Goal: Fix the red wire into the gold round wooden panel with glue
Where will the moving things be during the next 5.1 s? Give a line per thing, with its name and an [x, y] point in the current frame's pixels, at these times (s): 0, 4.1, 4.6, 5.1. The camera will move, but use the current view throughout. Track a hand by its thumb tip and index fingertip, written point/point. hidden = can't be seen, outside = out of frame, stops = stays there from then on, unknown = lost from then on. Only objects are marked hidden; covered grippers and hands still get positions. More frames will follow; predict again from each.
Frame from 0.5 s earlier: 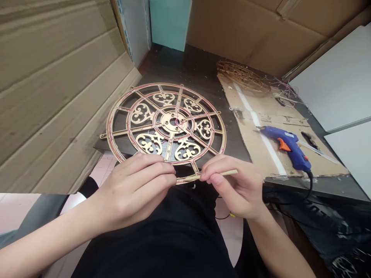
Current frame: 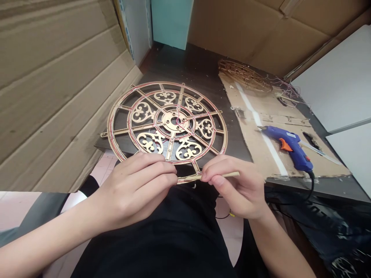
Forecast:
thin wooden stick: [219, 176] [203, 220] [214, 237] [313, 201]
right hand: [209, 179]/[203, 182] [182, 219]/[182, 226] [187, 230]/[188, 230] [246, 173]/[265, 151]

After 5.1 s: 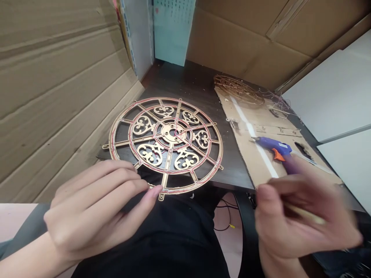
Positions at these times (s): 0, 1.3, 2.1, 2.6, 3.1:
gold round wooden panel with red wire: [173, 133] [173, 138] [171, 139] [170, 137] [167, 140]
thin wooden stick: [299, 211] [243, 170] [227, 175] [236, 186] [239, 91]
left hand: [151, 181]/[147, 192] [160, 188]/[172, 161] [170, 196]/[176, 159] [160, 183]/[174, 159] [151, 176]/[172, 160]
right hand: [240, 184]/[254, 163] [243, 165]/[226, 174] [223, 175]/[211, 176] [227, 179]/[229, 200] [235, 93]/[242, 90]

